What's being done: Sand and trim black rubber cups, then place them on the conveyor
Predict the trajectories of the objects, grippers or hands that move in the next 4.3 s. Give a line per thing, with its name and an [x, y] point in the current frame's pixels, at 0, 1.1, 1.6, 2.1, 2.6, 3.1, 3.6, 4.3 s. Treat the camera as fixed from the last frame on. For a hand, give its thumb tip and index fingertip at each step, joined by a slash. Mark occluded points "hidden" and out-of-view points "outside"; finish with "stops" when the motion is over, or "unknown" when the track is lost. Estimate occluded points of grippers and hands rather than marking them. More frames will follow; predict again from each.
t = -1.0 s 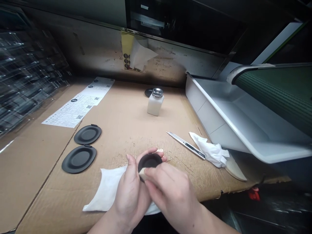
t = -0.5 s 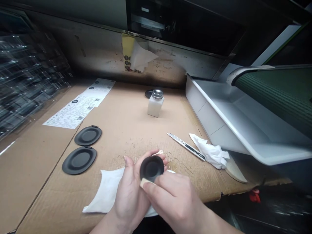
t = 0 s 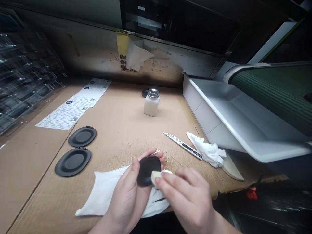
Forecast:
black rubber cup: [148, 171] [147, 170] [147, 170] [149, 174] [148, 173] [156, 178] [144, 177] [142, 179]
beige half-round sanding pad: [157, 178] [184, 169] stops
crumpled white cloth: [209, 151] [191, 137] [185, 143] [145, 157] [187, 135] [209, 146] stops
silver utility knife: [184, 146] [184, 146] [184, 146] [184, 146] [184, 146] [178, 139] [189, 138] [183, 168]
left hand: [135, 156]/[153, 152] [133, 155]/[149, 151] [135, 156]/[150, 152] [140, 158]/[152, 153] [139, 157]/[151, 151] [161, 185]/[158, 157] [154, 183]/[148, 160] [151, 182]/[146, 160]
right hand: [168, 183]/[161, 175] [194, 136]/[194, 141] [180, 134]/[178, 137] [150, 156]/[154, 161] [190, 135]/[193, 141] [177, 141]/[177, 138] [186, 142]/[177, 132] [178, 175]/[166, 166]

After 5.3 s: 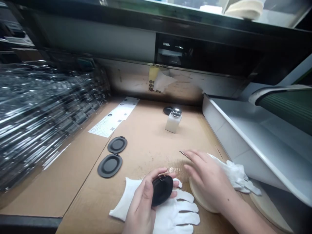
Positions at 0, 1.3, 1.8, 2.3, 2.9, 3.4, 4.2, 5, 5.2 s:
black rubber cup: [161, 190] [131, 148] stops
black rubber cup: outside outside [279, 154] hidden [178, 181] [174, 177] [172, 182] [167, 178] [169, 180]
beige half-round sanding pad: [202, 195] [202, 195] [202, 195] [202, 195] [204, 189] [216, 178] [211, 187] stops
crumpled white cloth: [236, 175] [236, 175] [236, 175] [236, 175] [236, 175] [236, 175] [211, 160] [199, 182] [184, 176]
silver utility knife: [191, 158] [200, 159] stops
right hand: [189, 162]/[184, 153] outside [245, 154]/[241, 147] [292, 177]/[269, 139] [203, 199]/[195, 177] [222, 179]/[210, 167] [210, 157]/[207, 159] [168, 187]/[166, 192] [192, 175]/[190, 181]

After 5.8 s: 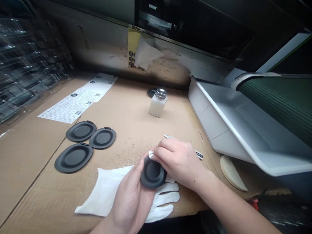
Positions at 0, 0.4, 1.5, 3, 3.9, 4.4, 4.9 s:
black rubber cup: [153, 172] [157, 174] [149, 167] [144, 166] [144, 170] [152, 173] [151, 172]
beige half-round sanding pad: [185, 173] [185, 173] [185, 173] [185, 173] [185, 173] [185, 173] [174, 183]
crumpled white cloth: [153, 155] [154, 156] [202, 140] stops
silver utility knife: [184, 147] [184, 147] [177, 141] [145, 170] [180, 150] [204, 159] [204, 159]
left hand: [145, 157]/[157, 151] [148, 158]/[157, 153] [140, 160]/[150, 148] [134, 159]/[139, 151] [133, 157]/[145, 154] [141, 159]/[155, 150] [137, 159]/[154, 155]
right hand: [154, 153]/[159, 158] [155, 154]/[162, 159] [180, 142]/[180, 143] [159, 180]/[151, 164] [187, 156]/[181, 148] [181, 182]/[174, 162] [175, 183]/[168, 178]

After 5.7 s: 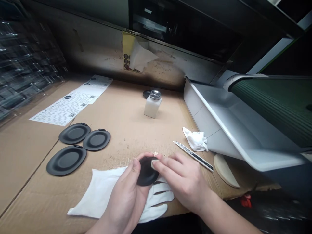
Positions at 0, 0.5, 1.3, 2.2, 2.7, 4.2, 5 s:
beige half-round sanding pad: [157, 165] [181, 167] [150, 184] [166, 168] [166, 152] [187, 175] [187, 175]
silver utility knife: [194, 155] [194, 155] [194, 155] [194, 155] [194, 155] [187, 150] [153, 168]
left hand: [138, 158]/[152, 154] [137, 157]/[149, 155] [136, 158]/[149, 155] [132, 157]/[150, 151] [130, 159]/[148, 153] [132, 157]/[148, 149] [129, 158]/[140, 148]
right hand: [161, 174]/[152, 166] [180, 169]/[178, 164] [159, 185]/[149, 182] [166, 176]/[158, 166] [161, 156]/[160, 147] [186, 154]/[184, 147] [158, 175]/[154, 161]

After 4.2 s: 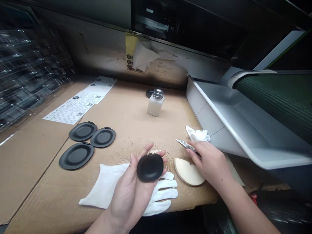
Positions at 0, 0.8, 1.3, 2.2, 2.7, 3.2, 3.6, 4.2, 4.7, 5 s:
black rubber cup: [150, 168] [150, 164] [152, 168] [169, 132] stops
black rubber cup: hidden hidden hidden outside outside [173, 175] [151, 164] [152, 165] [154, 166] [155, 163]
crumpled white cloth: [198, 135] [198, 135] [198, 135] [198, 135] [198, 135] [198, 135] [189, 125] [152, 150] [171, 144] [182, 147]
silver utility knife: [190, 148] [157, 163] [186, 147] [198, 153] stops
left hand: [136, 153]/[151, 146] [134, 154]/[144, 145] [136, 155]/[149, 148] [153, 162]/[160, 159] unknown
right hand: [189, 152]/[187, 145] [161, 171]/[158, 157] [188, 151]/[186, 146] [178, 122]/[180, 124] [311, 95]/outside [173, 168]/[168, 137] [194, 127]/[191, 130] [156, 151]/[155, 154] [170, 143]/[169, 146] [181, 141]/[178, 143]

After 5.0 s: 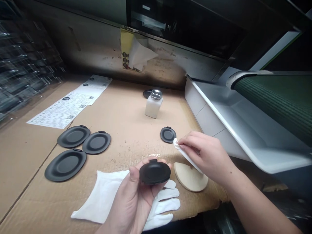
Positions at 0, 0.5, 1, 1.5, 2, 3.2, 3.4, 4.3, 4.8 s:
crumpled white cloth: [183, 151] [172, 102] [164, 98] [156, 162] [166, 154] [156, 162] [154, 159] [188, 143] [191, 140]
left hand: [135, 162]/[154, 159] [134, 159]/[155, 159] [133, 162]/[155, 162] [135, 161]/[158, 158] [141, 161]/[162, 160] [145, 163]/[158, 156] [147, 163]/[157, 158] [143, 161]/[157, 156] [140, 160]/[156, 156]
right hand: [182, 145]/[178, 147] [167, 93]/[165, 95] [159, 91]/[157, 92] [158, 157]/[159, 160] [171, 152]/[172, 157] [161, 160]/[160, 165] [158, 161]/[160, 168] [191, 141]/[191, 145] [198, 145]/[192, 143]

